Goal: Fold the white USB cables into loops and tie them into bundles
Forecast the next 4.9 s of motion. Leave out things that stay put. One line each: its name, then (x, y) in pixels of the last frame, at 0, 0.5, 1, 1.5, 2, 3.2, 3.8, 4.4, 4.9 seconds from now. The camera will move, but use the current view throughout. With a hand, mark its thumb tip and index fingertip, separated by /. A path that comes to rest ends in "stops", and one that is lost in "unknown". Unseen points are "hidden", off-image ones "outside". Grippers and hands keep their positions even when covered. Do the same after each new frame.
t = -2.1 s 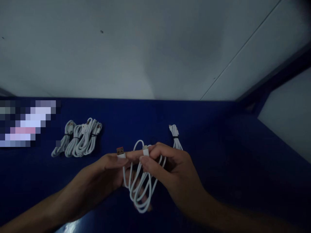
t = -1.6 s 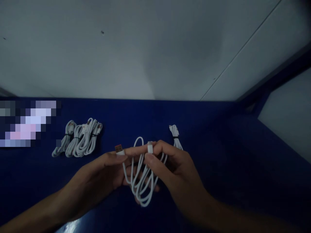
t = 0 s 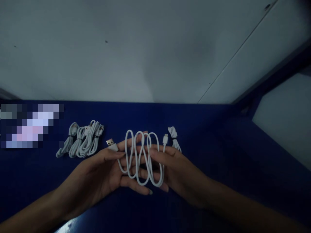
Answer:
left hand: (127, 149)/(150, 138) (133, 158)/(145, 152) (136, 153)/(143, 170) (137, 150)/(150, 152) (133, 144)/(150, 153) (134, 147)/(150, 149) (135, 147)/(150, 148) (133, 148)/(147, 148) (130, 145)/(148, 147)
right hand: (145, 148)/(136, 162) (145, 147)/(133, 157) (146, 148)/(134, 148) (146, 148)/(133, 148) (145, 147)/(134, 149) (145, 147)/(134, 151) (145, 147)/(134, 150) (144, 146)/(134, 153) (161, 132)/(139, 152)

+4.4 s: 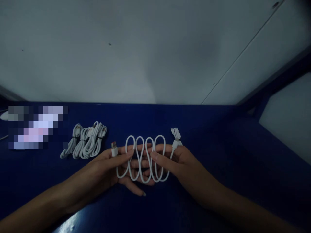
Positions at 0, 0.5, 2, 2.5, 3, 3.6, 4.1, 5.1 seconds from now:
white USB cable: (144, 159) (144, 159) (121, 158) (126, 163) (127, 175) (156, 154) (148, 172) (152, 167)
left hand: (137, 151)/(151, 150) (134, 147)/(152, 150) (141, 163)/(150, 158) (143, 169)/(155, 172) unknown
right hand: (149, 149)/(138, 156) (165, 135)/(143, 154) unknown

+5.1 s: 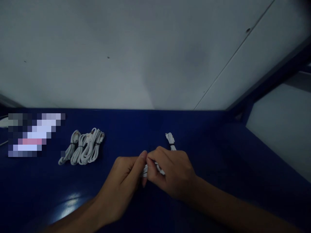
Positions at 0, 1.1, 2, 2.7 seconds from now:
white USB cable: (147, 170) (150, 169) (145, 174) (152, 178)
left hand: (148, 154)/(143, 188) (148, 156)/(143, 181) (151, 157)/(138, 185) (154, 161)/(141, 188)
right hand: (149, 156)/(150, 168) (150, 155)/(159, 176) (149, 157)/(155, 170) (150, 161)/(157, 175)

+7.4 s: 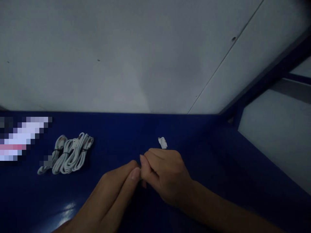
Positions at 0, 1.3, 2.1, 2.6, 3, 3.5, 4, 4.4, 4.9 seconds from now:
white USB cable: (140, 173) (142, 173) (126, 145) (127, 145) (126, 145) (127, 146) (127, 149) (130, 151) (134, 154)
black twist tie: hidden hidden hidden hidden hidden (130, 155) (124, 159) (128, 155) (129, 158)
left hand: (132, 190)/(133, 170) (141, 177)/(139, 189) (125, 149)/(121, 168) (126, 150)/(122, 169) (125, 150)/(121, 169) (126, 151)/(124, 171) (125, 150)/(124, 172) (130, 157)/(129, 175) (128, 157)/(125, 179)
right hand: (141, 155)/(148, 176) (142, 155)/(152, 177) (144, 155)/(146, 155) (143, 151)/(141, 152) (133, 159)/(134, 160) (134, 160)/(133, 161) (132, 166)/(125, 167) (130, 161)/(130, 159) (132, 162)/(148, 166)

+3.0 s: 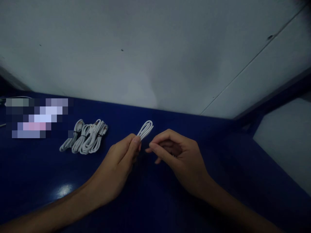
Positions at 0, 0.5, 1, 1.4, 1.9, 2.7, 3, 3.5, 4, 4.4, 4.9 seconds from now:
white USB cable: (143, 133) (144, 134) (144, 137) (147, 139) (151, 142) (152, 146) (150, 145) (148, 142) (148, 139) (149, 141) (145, 151)
black twist tie: hidden (149, 143) (143, 146) (145, 143) (146, 145) (147, 150) (145, 148) (143, 144) (144, 146) (145, 148) (147, 150)
left hand: (142, 138)/(136, 156) (144, 138)/(139, 158) (143, 137)/(139, 158) (147, 145)/(144, 161) (146, 144)/(141, 165) (148, 144)/(136, 167) (145, 140)/(140, 165) (152, 143)/(155, 146) (147, 141)/(148, 155) (149, 144)/(149, 158) (150, 142)/(147, 129)
right hand: (150, 147)/(151, 148) (152, 147)/(151, 148) (150, 152)/(145, 152) (148, 148)/(148, 147) (148, 149)/(164, 156) (143, 158)/(148, 156) (145, 154)/(143, 158) (145, 150)/(143, 152) (146, 150)/(149, 161) (144, 151)/(144, 161) (152, 151)/(150, 166)

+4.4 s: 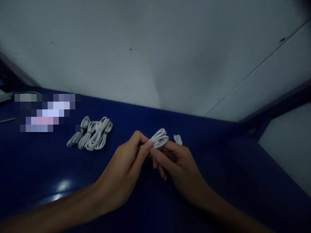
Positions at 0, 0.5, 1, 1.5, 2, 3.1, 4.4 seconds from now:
white USB cable: (155, 140) (151, 149) (154, 150) (155, 143) (157, 144) (155, 146) (154, 140)
black twist tie: (152, 147) (153, 149) (155, 146) (157, 143) (158, 142) (156, 143) (159, 141)
left hand: (155, 143)/(155, 157) (157, 141)/(153, 128) (150, 146)/(165, 131) (158, 144)/(165, 136) (148, 142)/(166, 133) (158, 136)/(159, 126) (157, 138)/(167, 139)
right hand: (150, 149)/(150, 159) (157, 150)/(156, 165) (159, 147)/(160, 159) (160, 142)/(161, 155) (161, 139)/(164, 151) (161, 144)/(160, 154) (165, 137)/(163, 145)

